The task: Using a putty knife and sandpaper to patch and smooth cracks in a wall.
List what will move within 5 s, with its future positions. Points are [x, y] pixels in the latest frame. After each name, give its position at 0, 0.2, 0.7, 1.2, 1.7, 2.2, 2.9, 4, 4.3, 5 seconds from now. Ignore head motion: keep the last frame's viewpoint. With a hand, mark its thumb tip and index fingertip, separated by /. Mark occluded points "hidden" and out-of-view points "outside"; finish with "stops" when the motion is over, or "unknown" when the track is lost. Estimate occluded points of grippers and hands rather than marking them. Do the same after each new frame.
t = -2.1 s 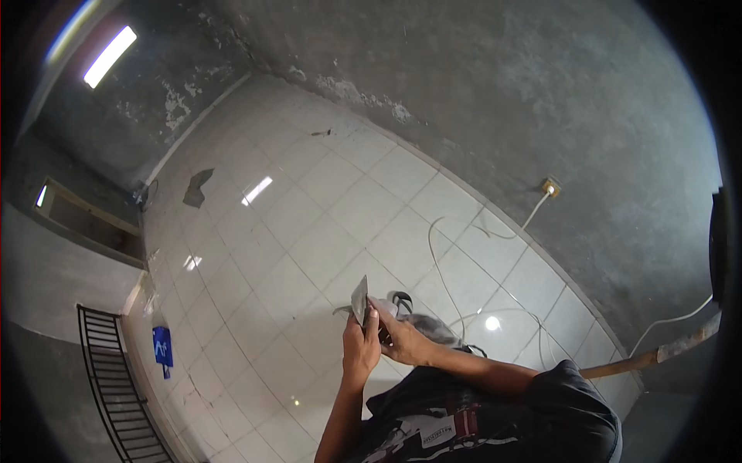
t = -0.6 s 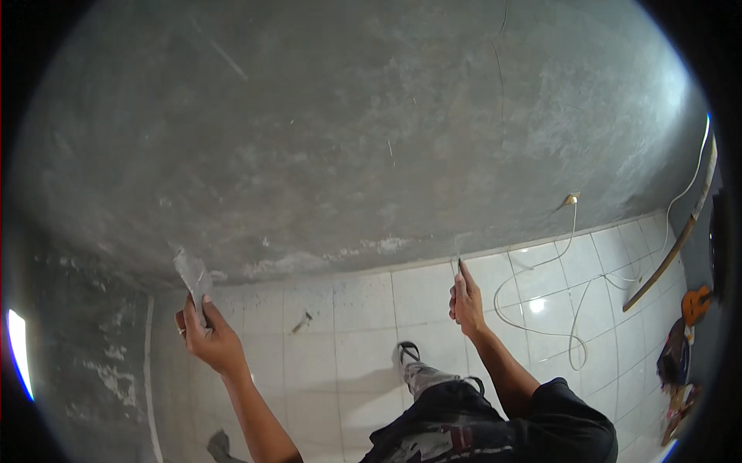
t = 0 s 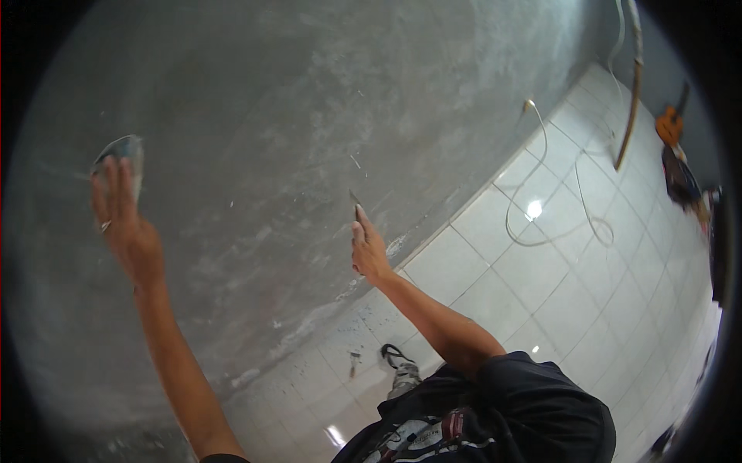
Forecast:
sandpaper sheet with blue-printed backing: [123, 162] [207, 137] [276, 70] [281, 85] [269, 73] [213, 36] [207, 17] outside outside [140, 9]
wide putty knife with yellow handle: [355, 204] [345, 201] [352, 197] [371, 137] [397, 74] [375, 46] [341, 47] outside outside outside
left hand: [119, 204]/[119, 160] [203, 164]/[223, 130] [272, 99]/[301, 72] [276, 109]/[297, 83] [266, 98]/[282, 64] [205, 69]/[214, 27] [218, 43]/[224, 5] [170, 4]/outside [171, 3]/outside [160, 17]/outside
right hand: [355, 222]/[359, 206] [343, 218]/[356, 201] [346, 211]/[354, 197] [364, 155]/[379, 133] [387, 97]/[401, 72] [375, 72]/[380, 45] [346, 77]/[342, 40] outside [345, 16]/outside outside

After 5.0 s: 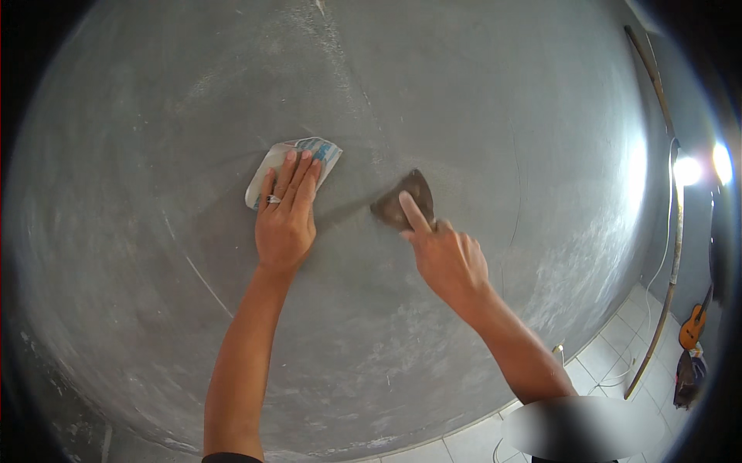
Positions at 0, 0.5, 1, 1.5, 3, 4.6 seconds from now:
sandpaper sheet with blue-printed backing: [294, 166] [301, 296] [299, 157] [291, 227] outside outside
wide putty knife with yellow handle: [406, 204] [403, 230] outside [423, 290] outside outside
left hand: [305, 189]/[317, 161] [307, 315]/[315, 293] [308, 181]/[316, 150] [303, 248]/[309, 219] outside outside
right hand: [408, 239]/[411, 203] [403, 256]/[406, 219] [342, 9]/outside [420, 313]/[425, 281] outside outside

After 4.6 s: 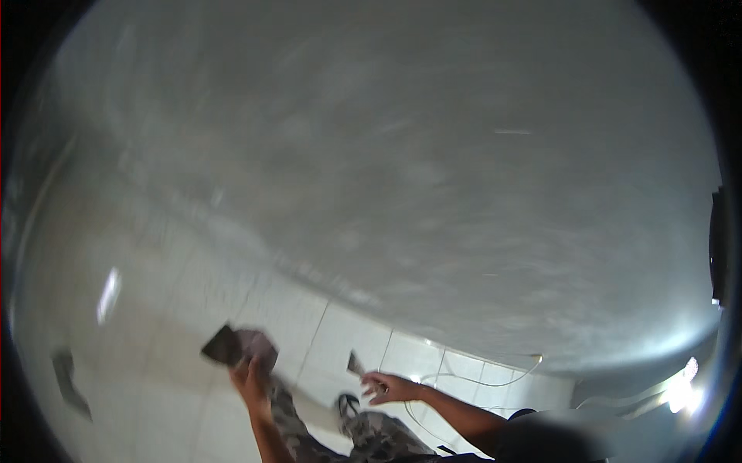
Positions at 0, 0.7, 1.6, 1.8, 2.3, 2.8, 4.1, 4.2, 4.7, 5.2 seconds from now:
sandpaper sheet with blue-printed backing: [257, 350] hidden hidden hidden hidden hidden [447, 316] [458, 322] [477, 355] [501, 361]
wide putty knife with yellow handle: [224, 346] hidden hidden hidden hidden [703, 169] [433, 267] [443, 283] [427, 321] [448, 325]
narrow putty knife with wooden handle: [356, 366] [695, 270] [707, 221] [706, 232] [713, 225] hidden [581, 364] [591, 363] [555, 361] [510, 355]
right hand: [370, 399]/[360, 382] [646, 278]/[680, 255] [665, 244]/[694, 211] [663, 243]/[694, 213] [675, 243]/[703, 215] unknown

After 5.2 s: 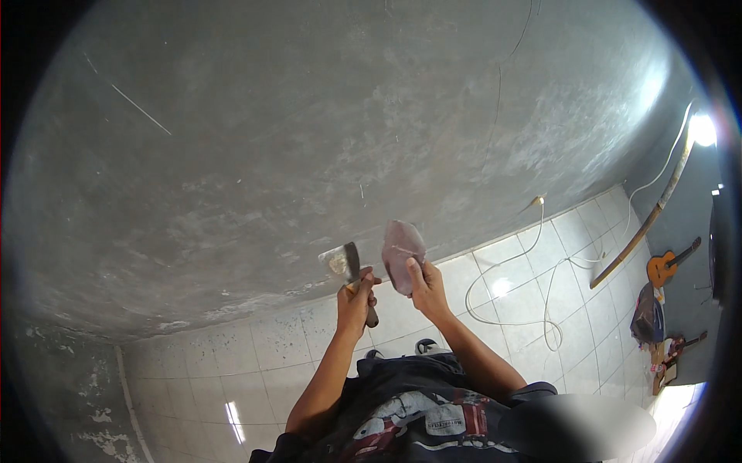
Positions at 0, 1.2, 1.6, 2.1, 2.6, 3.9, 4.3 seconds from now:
sandpaper sheet with blue-printed backing: [402, 255] [218, 11] outside outside hidden hidden outside
wide putty knife with yellow handle: [351, 262] [261, 50] [410, 35] outside hidden outside outside
narrow putty knife with wooden handle: [336, 263] [430, 243] [458, 230] [390, 36] outside outside outside
left hand: [368, 276]/[372, 273] [244, 51]/[230, 30] [366, 1]/outside outside unknown
right hand: [410, 260]/[402, 268] [426, 263]/[434, 240] [451, 245]/[456, 224] [395, 79]/[404, 35] outside outside outside

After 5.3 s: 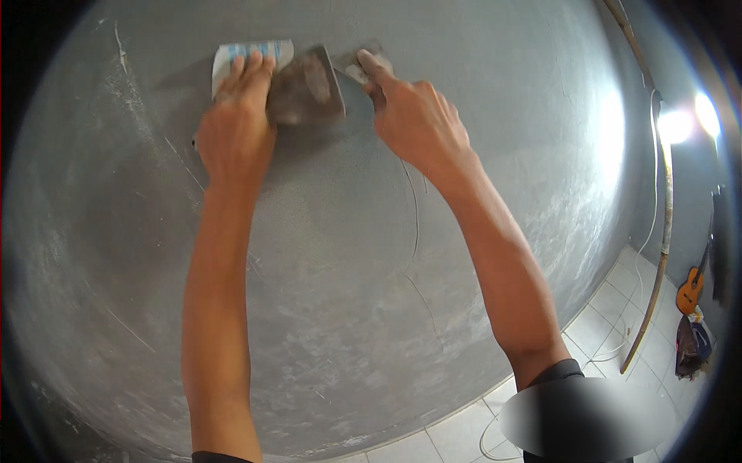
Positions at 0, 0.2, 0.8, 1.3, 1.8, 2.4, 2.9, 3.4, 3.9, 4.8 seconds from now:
sandpaper sheet with blue-printed backing: [252, 63] [275, 109] [423, 414] [417, 422] [410, 453] [436, 427] [406, 411] [334, 435] [283, 457] [297, 447]
wide putty knife with yellow handle: [307, 89] [331, 151] [389, 401] [381, 414] [394, 444] [460, 389] [473, 348] [377, 374] [350, 354] [355, 365]
narrow putty knife with wooden handle: [364, 66] [407, 174] [416, 382] [401, 416] [403, 441] [405, 426] [383, 430] [303, 442] [255, 460] [266, 447]
left hand: [256, 101]/[272, 63] [276, 158]/[298, 118] [416, 404]/[420, 398] [408, 416]/[411, 414] [402, 439]/[423, 451] [419, 423]/[423, 416] [398, 424]/[383, 417] [318, 441]/[319, 436] [268, 462]/[269, 458] [276, 448]/[278, 445]
right hand: [386, 99]/[377, 65] [419, 203]/[415, 163] [426, 411]/[424, 392] [414, 436]/[423, 412] [404, 459]/[409, 435] [461, 403]/[452, 409] [476, 369]/[467, 366] [384, 396]/[372, 376] [349, 371]/[342, 354] [353, 377]/[345, 359]

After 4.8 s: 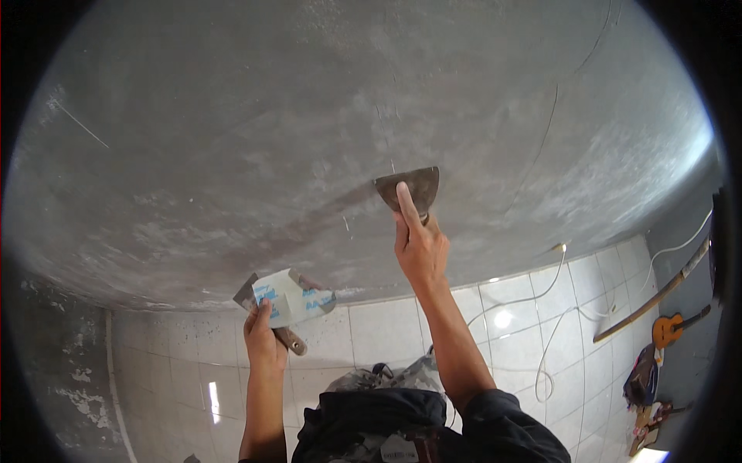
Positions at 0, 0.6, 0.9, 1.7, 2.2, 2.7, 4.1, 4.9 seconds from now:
sandpaper sheet with blue-printed backing: [292, 297] [221, 258] [219, 264] [105, 200] hidden hidden hidden hidden
wide putty knife with yellow handle: [408, 191] [404, 166] [398, 138] [560, 118] [557, 92] [565, 66] [593, 55] [599, 27]
narrow putty knife with wooden handle: [252, 296] [189, 283] [236, 321] [56, 234] hidden hidden hidden hidden
left hand: [265, 298]/[267, 293] [193, 281]/[200, 270] [194, 289]/[201, 283] [85, 200]/[77, 192] unknown
right hand: [397, 208]/[399, 178] [390, 187]/[392, 150] [391, 173]/[389, 128] [548, 139]/[570, 109] [544, 107]/[562, 73] [551, 100]/[571, 65] [577, 81]/[593, 53] [588, 60]/[599, 30]

